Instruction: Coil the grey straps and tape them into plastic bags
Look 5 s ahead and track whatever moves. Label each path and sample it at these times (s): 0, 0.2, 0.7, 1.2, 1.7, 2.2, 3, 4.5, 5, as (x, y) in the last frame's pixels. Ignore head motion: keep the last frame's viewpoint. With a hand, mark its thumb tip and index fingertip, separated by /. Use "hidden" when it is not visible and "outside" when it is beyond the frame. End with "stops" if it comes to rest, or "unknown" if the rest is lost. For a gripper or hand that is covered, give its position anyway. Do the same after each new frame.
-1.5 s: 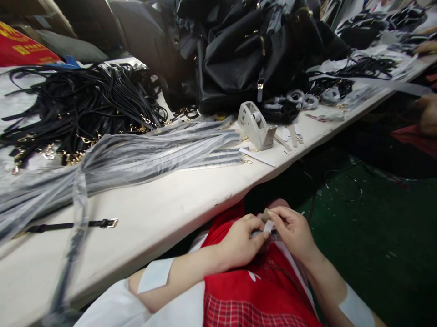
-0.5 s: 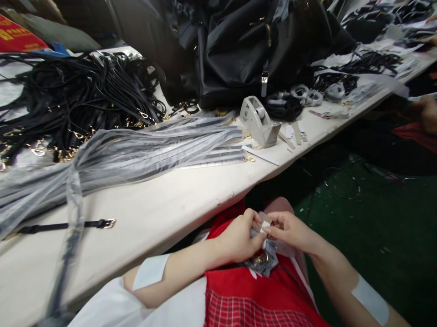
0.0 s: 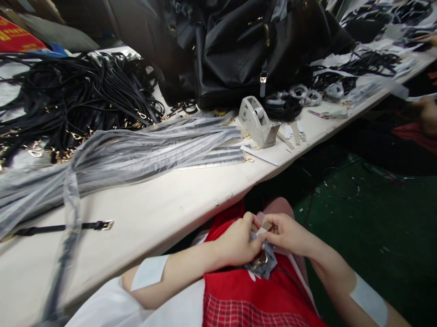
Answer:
coiled grey strap in plastic sleeve: (261, 255) (255, 253) (249, 255) (258, 226) (254, 215) (255, 182) (247, 180) (262, 185) (259, 192)
left hand: (264, 238)/(261, 228) (261, 242)/(257, 234) (262, 234)/(261, 236) (257, 216)/(254, 215) (253, 210)/(250, 208) (259, 172)/(259, 166) (254, 175)/(255, 168) unknown
right hand: (260, 236)/(264, 236) (262, 233)/(262, 238) (270, 238)/(261, 241) (280, 127)/(279, 130) (275, 117)/(274, 124) (285, 155)/(278, 166) (265, 183)/(267, 197) (275, 186)/(266, 189) (281, 186)/(268, 179)

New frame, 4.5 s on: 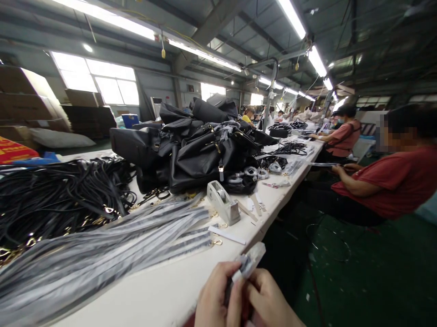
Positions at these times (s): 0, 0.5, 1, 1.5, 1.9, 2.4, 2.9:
coiled grey strap in plastic sleeve: (246, 271) (245, 284) (266, 283) (241, 177) (230, 125) stops
right hand: (236, 282)/(233, 287) (242, 280)/(233, 270) (257, 271)/(257, 277) (248, 193)/(250, 195) (277, 285)/(279, 291) (280, 288)/(280, 292) (264, 283)/(263, 284)

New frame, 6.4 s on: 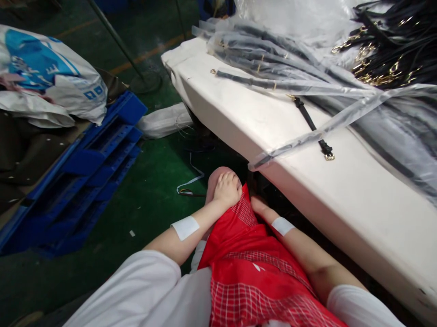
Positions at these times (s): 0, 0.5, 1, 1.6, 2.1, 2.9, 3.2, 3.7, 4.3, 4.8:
green plaid pouch: hidden hidden (286, 220) (263, 200) (279, 220) (288, 228) (283, 223) (285, 222) (275, 215) (274, 220)
left hand: (240, 186)/(239, 179) (239, 184)/(239, 179) (260, 231)/(277, 215) (250, 189)/(249, 190) (253, 229)/(252, 220) (260, 223)/(248, 222) (254, 209)/(247, 213) (278, 224)/(281, 220) (279, 212)/(275, 207) (276, 200)/(274, 199)

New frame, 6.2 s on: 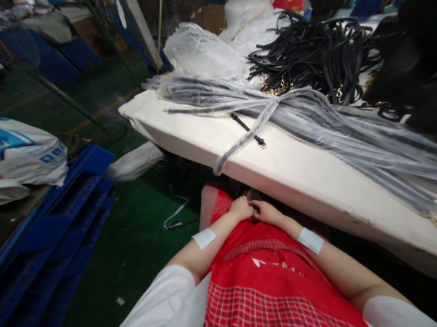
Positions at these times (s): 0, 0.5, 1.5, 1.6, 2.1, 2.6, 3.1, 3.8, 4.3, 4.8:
small clear plastic bag: (254, 211) (252, 209) (272, 210) (275, 211) (262, 213) (264, 202) (256, 207) (250, 204) (260, 213) (250, 203)
left hand: (253, 205)/(249, 201) (251, 197)/(248, 194) (241, 189)/(237, 187) (239, 188)/(236, 186) (264, 203)/(263, 200) (254, 197)/(253, 195) (260, 217)/(255, 199) (250, 205)/(244, 198) (266, 216)/(260, 208) (241, 195)/(241, 193)
right hand: (249, 213)/(247, 207) (256, 212)/(256, 205) (270, 207)/(273, 207) (271, 209)/(275, 210) (261, 212)/(263, 210) (263, 199)/(262, 201) (256, 201)/(255, 204) (268, 215)/(260, 205) (265, 212)/(258, 214) (260, 227)/(261, 233)

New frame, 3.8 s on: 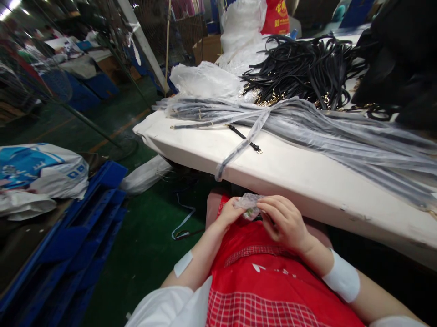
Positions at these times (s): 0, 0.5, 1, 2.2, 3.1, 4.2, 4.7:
small clear plastic bag: (249, 206) (259, 214) (249, 205) (257, 207) (252, 222) (254, 207) (252, 214)
left hand: (250, 208)/(245, 201) (264, 216)/(260, 210) (241, 198)/(242, 197) (245, 195)/(243, 199) (249, 201)/(249, 206) (248, 198)/(247, 197) (249, 194)/(251, 196)
right hand: (264, 214)/(256, 205) (263, 213)/(257, 215) (259, 227)/(260, 233) (270, 206)/(265, 207) (257, 213)/(253, 194) (260, 209)/(260, 204) (257, 215)/(250, 212)

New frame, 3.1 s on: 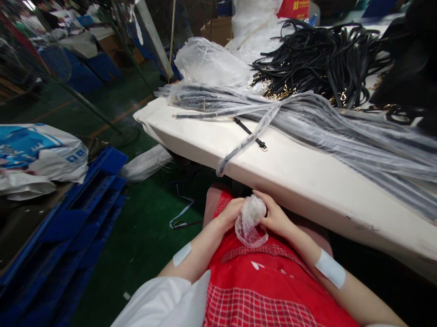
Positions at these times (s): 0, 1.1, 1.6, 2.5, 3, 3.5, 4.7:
small clear plastic bag: (251, 221) (254, 205) (251, 211) (256, 206) (255, 210) stops
green leafy sprig: hidden hidden hidden hidden hidden (256, 207) (251, 195)
left hand: (249, 200)/(249, 204) (249, 196)/(247, 194) (250, 192)/(251, 193) (248, 191)/(246, 189) (248, 195)/(245, 192) (244, 194)/(252, 194) (250, 196)/(253, 194)
right hand: (257, 212)/(254, 192) (260, 208)/(260, 202) (256, 213)/(249, 209) (261, 199)/(261, 198) (255, 202)/(256, 202) (263, 201)/(261, 205) (255, 205)/(255, 212)

